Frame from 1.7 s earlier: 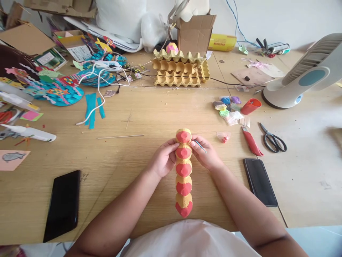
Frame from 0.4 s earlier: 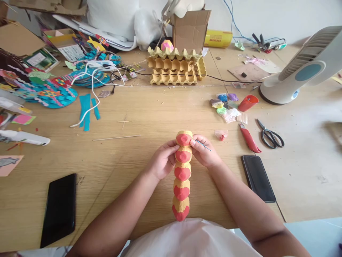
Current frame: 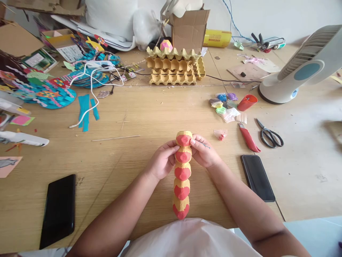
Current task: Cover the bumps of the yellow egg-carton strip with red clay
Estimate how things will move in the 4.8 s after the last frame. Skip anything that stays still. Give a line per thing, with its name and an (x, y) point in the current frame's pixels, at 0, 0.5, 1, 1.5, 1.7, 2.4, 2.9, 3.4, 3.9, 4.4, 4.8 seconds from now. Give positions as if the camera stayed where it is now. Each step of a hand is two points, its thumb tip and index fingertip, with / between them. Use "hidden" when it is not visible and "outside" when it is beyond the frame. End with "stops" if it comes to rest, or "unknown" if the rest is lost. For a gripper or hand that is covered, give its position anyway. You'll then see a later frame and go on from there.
left hand: (181, 145)/(183, 142) (181, 146)/(183, 142) (181, 144)/(183, 141) (181, 142)/(179, 143) (181, 142)/(181, 144) (179, 142)/(178, 144) (175, 139)/(176, 145) (174, 138)/(179, 143) stops

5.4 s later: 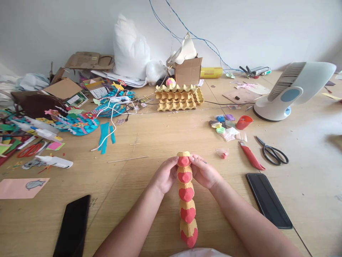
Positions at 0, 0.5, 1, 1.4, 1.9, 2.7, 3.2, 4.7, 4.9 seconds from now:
yellow egg-carton strip with red clay bumps: (186, 195) (185, 190) (185, 191) (185, 189) (185, 191) (182, 189) (182, 189) (186, 182) (186, 182)
thin blue sculpting tool: (200, 161) hidden hidden hidden hidden (194, 154) hidden (200, 154) (200, 155)
left hand: (179, 155)/(182, 160) (179, 151)/(185, 154) stops
right hand: (190, 156)/(189, 162) (185, 151)/(187, 157) (185, 152)/(186, 157) (182, 151)/(181, 157) (181, 153)/(184, 157) (181, 152)/(185, 157) (183, 150)/(185, 155) (189, 149)/(189, 154) (190, 150)/(189, 154)

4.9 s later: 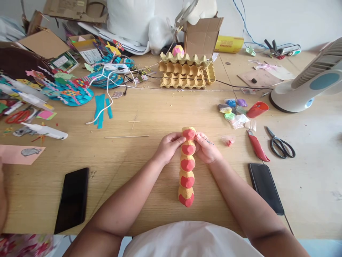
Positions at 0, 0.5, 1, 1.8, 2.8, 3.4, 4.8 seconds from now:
left hand: (187, 137)/(186, 135) (184, 136)/(185, 136) (182, 135)/(180, 140) (182, 136)/(180, 142) (182, 136)/(182, 141) (181, 135)/(181, 137) (185, 139)/(184, 135)
right hand: (196, 134)/(193, 138) (196, 137)/(192, 138) (197, 136)/(192, 139) (198, 136)/(194, 142) (196, 138)/(194, 142) (195, 138)/(191, 139) (189, 140)/(189, 139)

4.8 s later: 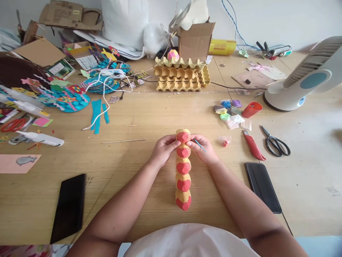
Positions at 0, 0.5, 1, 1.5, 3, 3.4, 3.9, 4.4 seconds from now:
thin blue sculpting tool: (199, 145) (200, 145) (201, 144) (201, 143) hidden (200, 140) (200, 140) (205, 137)
left hand: (181, 141)/(180, 137) (182, 142)/(181, 141) (181, 140)/(180, 141) (181, 137)/(182, 140) (181, 133)/(187, 138) (183, 134)/(185, 137) (181, 134)/(183, 139) (180, 133)/(180, 135)
right hand: (185, 142)/(185, 141) (186, 141)/(189, 144) (190, 141)/(188, 142) (188, 135)/(186, 141) unknown

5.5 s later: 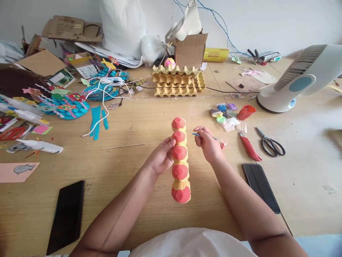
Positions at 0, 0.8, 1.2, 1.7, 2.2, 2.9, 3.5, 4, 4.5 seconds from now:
yellow egg-carton strip with red clay bumps: hidden (182, 160) (182, 159) (181, 158) (184, 162) (182, 171) (186, 169) (189, 171) (181, 172)
thin blue sculpting tool: (205, 136) (202, 140) (199, 141) (199, 140) (211, 137) (198, 142) stops
right hand: (197, 127)/(195, 132) (191, 140)/(191, 140) (189, 141)/(193, 144) (190, 137)/(193, 141) (202, 133)/(203, 136) (192, 142)/(193, 143) stops

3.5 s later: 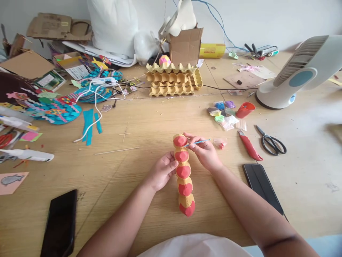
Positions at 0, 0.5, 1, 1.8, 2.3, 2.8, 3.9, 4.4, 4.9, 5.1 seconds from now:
yellow egg-carton strip with red clay bumps: (184, 172) (188, 174) (179, 175) (176, 175) (177, 176) stops
thin blue sculpting tool: (196, 143) (194, 143) (195, 145) (193, 146) (194, 148) (194, 149) (194, 151) stops
left hand: (178, 158)/(180, 158) (180, 151)/(181, 145) (174, 146)/(178, 142) (174, 141)/(180, 141) (175, 142)/(180, 143) stops
right hand: (189, 144)/(191, 145) (190, 144)/(193, 145) (189, 146)/(191, 147) (184, 148)/(185, 149) (183, 148)/(188, 150) (183, 147)/(187, 150) (183, 150)/(186, 152) stops

